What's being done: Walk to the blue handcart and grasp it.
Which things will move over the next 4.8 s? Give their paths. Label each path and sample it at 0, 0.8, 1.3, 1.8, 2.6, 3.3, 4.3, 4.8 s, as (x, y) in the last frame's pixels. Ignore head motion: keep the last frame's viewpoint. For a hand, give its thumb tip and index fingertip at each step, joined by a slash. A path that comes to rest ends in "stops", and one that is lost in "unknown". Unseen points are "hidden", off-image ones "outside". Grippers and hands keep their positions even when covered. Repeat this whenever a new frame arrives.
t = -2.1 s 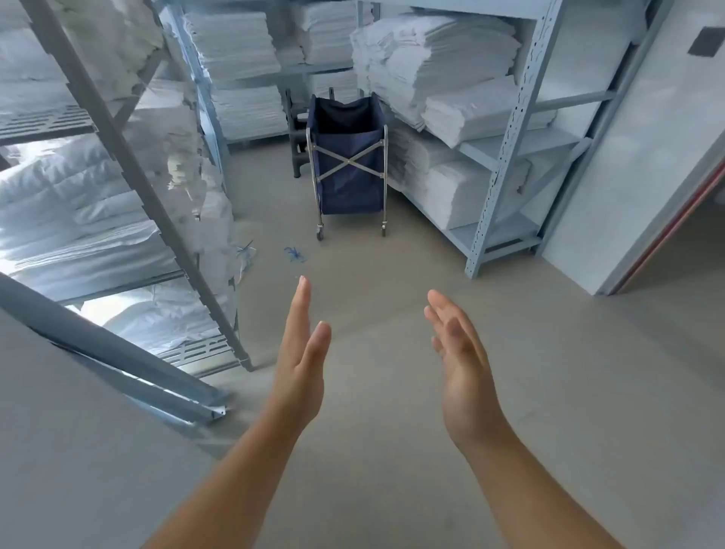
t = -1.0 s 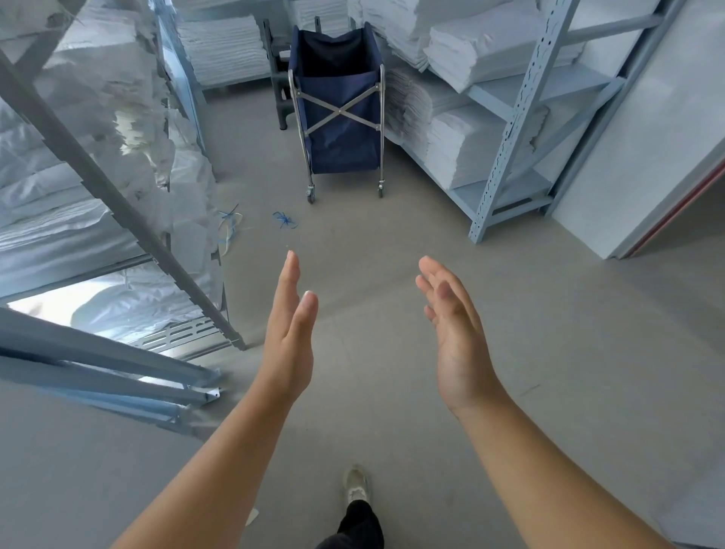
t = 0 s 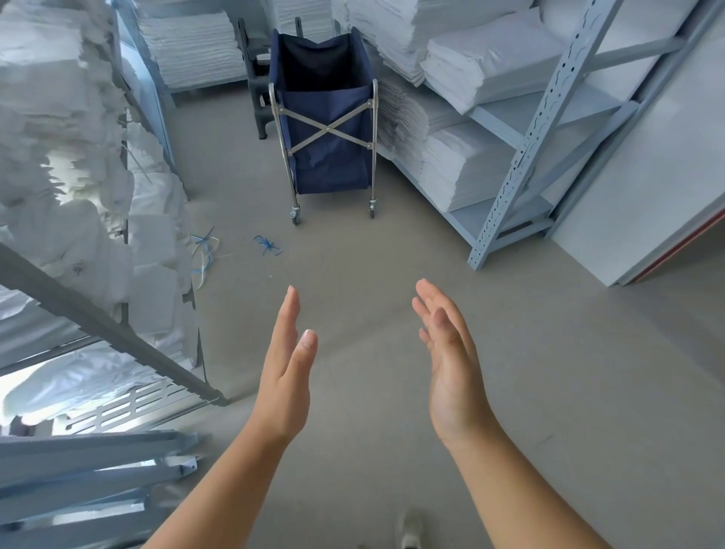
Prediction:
left hand: (311, 329)/(296, 290) (356, 218)/(330, 203) (365, 180)/(342, 172) (341, 134)/(326, 132) (309, 90)/(301, 93) (324, 61)/(314, 65) (322, 37)/(313, 43) (305, 26)/(300, 24)
right hand: (436, 312)/(418, 278) (449, 191)/(428, 184) (454, 157)/(434, 158) (415, 108)/(406, 114) (365, 65)/(364, 74) (377, 32)/(373, 44) (366, 22)/(364, 26) outside/(345, 6)

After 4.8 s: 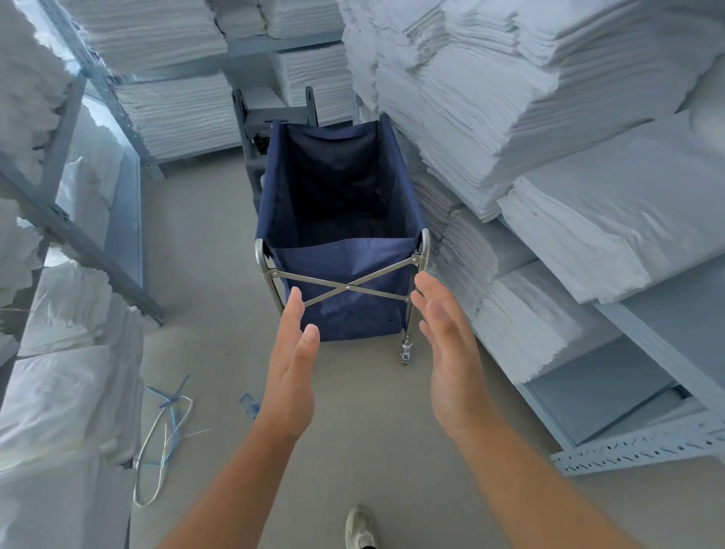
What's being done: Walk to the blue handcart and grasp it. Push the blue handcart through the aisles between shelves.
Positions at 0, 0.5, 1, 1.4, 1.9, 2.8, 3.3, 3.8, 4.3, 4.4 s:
blue fabric handcart: (343, 230) (343, 230) (343, 230) (343, 230) (343, 230) (342, 225) (341, 225) (339, 231) (337, 242) (336, 244)
left hand: (308, 326)/(298, 288) (314, 276)/(302, 251) (332, 217)/(317, 204) (342, 202)/(325, 190) (321, 190)/(306, 177) (284, 237)/(266, 219) (277, 244)/(267, 222) (273, 253)/(263, 231) (264, 268)/(255, 245) (262, 273)/(253, 250)
right hand: (432, 302)/(418, 270) (411, 252)/(400, 233) (410, 186)/(400, 178) (409, 171)/(403, 161) (376, 170)/(385, 161) (399, 222)/(415, 213) (399, 226)/(414, 213) (399, 235)/(414, 221) (399, 254)/(414, 236) (398, 257)/(414, 239)

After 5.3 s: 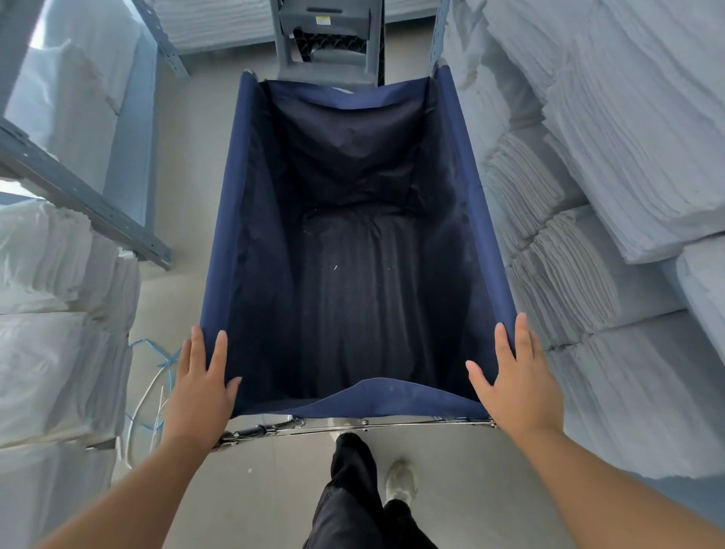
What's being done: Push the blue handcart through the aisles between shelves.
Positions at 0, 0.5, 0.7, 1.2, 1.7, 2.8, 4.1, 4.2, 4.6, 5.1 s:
blue fabric handcart: (356, 255) (346, 276) (342, 289) (332, 327) (325, 370) (320, 475) outside outside outside outside
left hand: (235, 383)/(218, 340) (225, 425)/(207, 377) (217, 451)/(202, 401) (201, 503)/(182, 451) outside/(166, 513) outside outside outside outside outside
right hand: (472, 365)/(501, 329) (468, 393)/(497, 353) (467, 414)/(497, 373) (465, 462)/(497, 417) (465, 527)/(499, 467) outside outside outside outside outside

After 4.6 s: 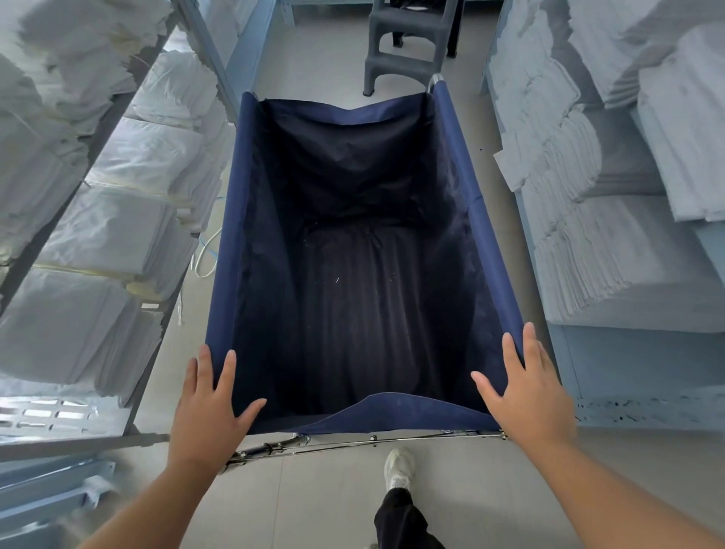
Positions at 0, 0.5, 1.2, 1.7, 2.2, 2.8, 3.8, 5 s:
blue fabric handcart: (356, 266) (355, 316) (362, 363) (385, 404) (404, 441) (405, 496) outside outside
left hand: (263, 403)/(230, 355) (250, 464)/(217, 415) outside/(216, 502) outside outside outside outside outside
right hand: (476, 378)/(508, 343) (485, 434)/(518, 389) (513, 495)/(542, 441) (558, 535)/(577, 475) outside/(605, 498) outside/(615, 522) outside outside

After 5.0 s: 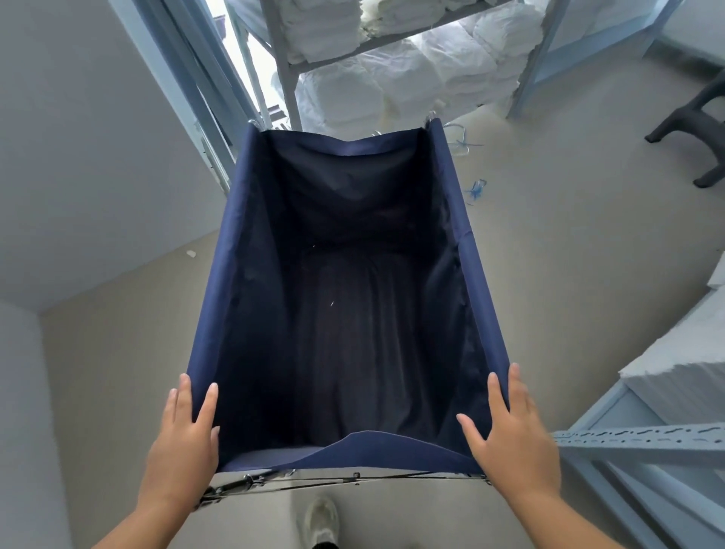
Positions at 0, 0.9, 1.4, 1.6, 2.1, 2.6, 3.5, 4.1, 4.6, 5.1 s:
blue fabric handcart: (348, 298) (326, 367) (306, 401) (295, 416) (265, 445) (250, 439) (198, 422) (139, 394) (96, 374) (71, 350)
left hand: (213, 452)/(215, 401) outside/(197, 533) outside outside outside outside outside outside outside outside
right hand: (460, 423)/(490, 383) (480, 479)/(495, 423) (474, 509)/(483, 441) (470, 518)/(478, 450) (446, 509)/(461, 448) (439, 503)/(440, 435) (385, 460)/(386, 401) (322, 431)/(323, 376) (277, 401)/(278, 352) (243, 375)/(245, 328)

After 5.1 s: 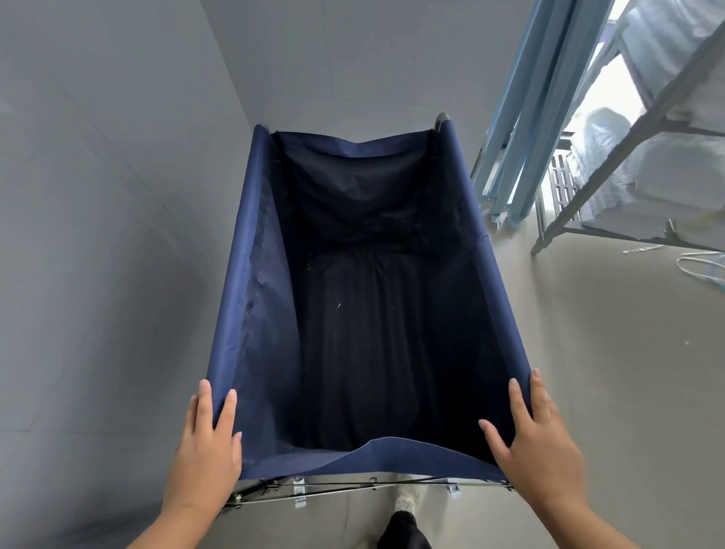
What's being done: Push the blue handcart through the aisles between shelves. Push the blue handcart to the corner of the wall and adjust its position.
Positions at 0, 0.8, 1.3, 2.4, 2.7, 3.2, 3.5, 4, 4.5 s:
blue fabric handcart: (364, 301) (355, 240) (342, 205) (324, 173) (325, 164) (316, 146) (289, 148) (272, 147) (260, 143)
left hand: (233, 462)/(226, 407) (239, 379)/(230, 337) (241, 333)/(233, 294) (238, 262)/(229, 257) (237, 245)/(225, 253) (248, 292)/(232, 261) (241, 278)/(209, 240) (224, 251)/(181, 218) (204, 244)/(162, 203)
right hand: (482, 436)/(509, 393) (459, 347)/(480, 311) (442, 291)/(463, 260) (413, 236)/(440, 233) (382, 219)/(406, 218) (195, 181)/(196, 162) (189, 178)/(191, 160) (181, 168)/(183, 153) (172, 161)/(169, 141)

